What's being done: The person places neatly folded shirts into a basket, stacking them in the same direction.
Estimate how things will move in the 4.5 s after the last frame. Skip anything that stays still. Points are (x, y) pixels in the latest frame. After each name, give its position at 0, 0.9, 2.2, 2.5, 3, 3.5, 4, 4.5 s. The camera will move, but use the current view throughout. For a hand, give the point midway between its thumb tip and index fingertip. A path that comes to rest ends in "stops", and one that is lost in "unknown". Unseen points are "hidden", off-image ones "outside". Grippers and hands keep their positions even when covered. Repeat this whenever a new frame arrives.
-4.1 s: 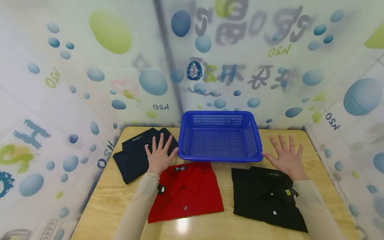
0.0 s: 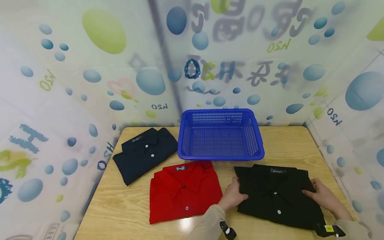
black folded shirt: (276, 196) (279, 196) (243, 172) (234, 163) (224, 141) (220, 131) (218, 139) (218, 139)
left hand: (241, 187) (244, 190) (207, 174) (198, 162) (186, 141) (185, 131) (188, 136) (188, 137)

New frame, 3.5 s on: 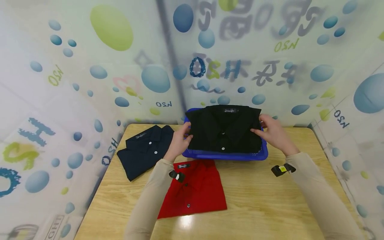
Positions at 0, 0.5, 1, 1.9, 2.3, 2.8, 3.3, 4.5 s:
black folded shirt: (224, 131) (222, 138) stops
left hand: (189, 130) (191, 134) (191, 135) (186, 141) (183, 148) (171, 163) (159, 176) (155, 185)
right hand: (251, 128) (247, 138) (246, 138) (246, 147) (239, 156) (234, 168) (226, 180) (214, 183)

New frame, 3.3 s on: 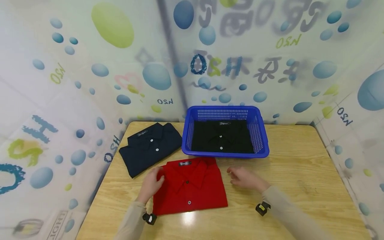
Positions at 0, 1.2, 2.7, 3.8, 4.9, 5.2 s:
red folded shirt: (189, 185) (190, 184) (192, 189) (201, 188) (212, 175) (215, 166)
left hand: (160, 173) (156, 182) (160, 182) (168, 180) (176, 170) (179, 161)
right hand: (226, 177) (215, 181) (214, 174) (220, 176) (234, 169) (239, 163)

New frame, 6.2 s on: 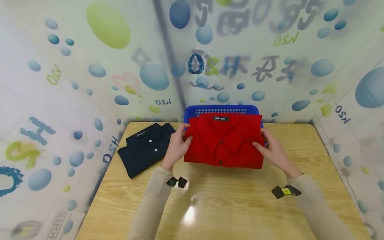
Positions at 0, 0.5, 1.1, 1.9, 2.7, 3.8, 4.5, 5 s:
red folded shirt: (223, 142) (225, 129) (225, 127) (222, 134) stops
left hand: (187, 131) (187, 124) (189, 120) (191, 127) (185, 130) (143, 148) (121, 156) (123, 158)
right hand: (251, 137) (253, 126) (252, 122) (247, 133) (245, 137) (229, 143) (224, 148) (204, 160)

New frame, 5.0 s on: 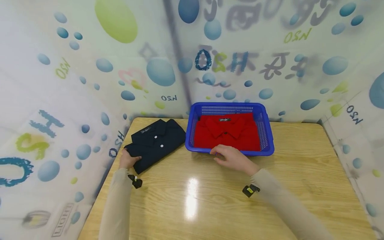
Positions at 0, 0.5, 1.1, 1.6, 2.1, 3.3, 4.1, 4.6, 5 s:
navy folded shirt: (155, 145) (156, 148) (156, 158) (159, 167) (160, 171) (162, 175) (171, 170) (185, 166) (197, 159)
left hand: (128, 153) (128, 156) (128, 163) (130, 167) (128, 170) (131, 166) (139, 161) (152, 155) (164, 151)
right hand: (210, 158) (199, 169) (195, 168) (187, 166) (180, 167) (182, 166) (192, 160) (206, 154) (219, 148)

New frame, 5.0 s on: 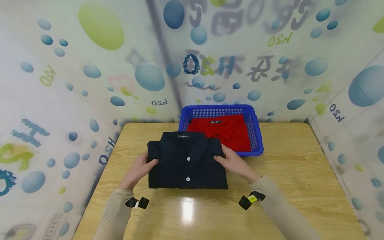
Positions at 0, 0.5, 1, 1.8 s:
navy folded shirt: (187, 162) (201, 147) (216, 134) (218, 131)
left hand: (155, 155) (168, 140) (182, 128) (186, 130)
right hand: (209, 149) (225, 137) (240, 125) (243, 126)

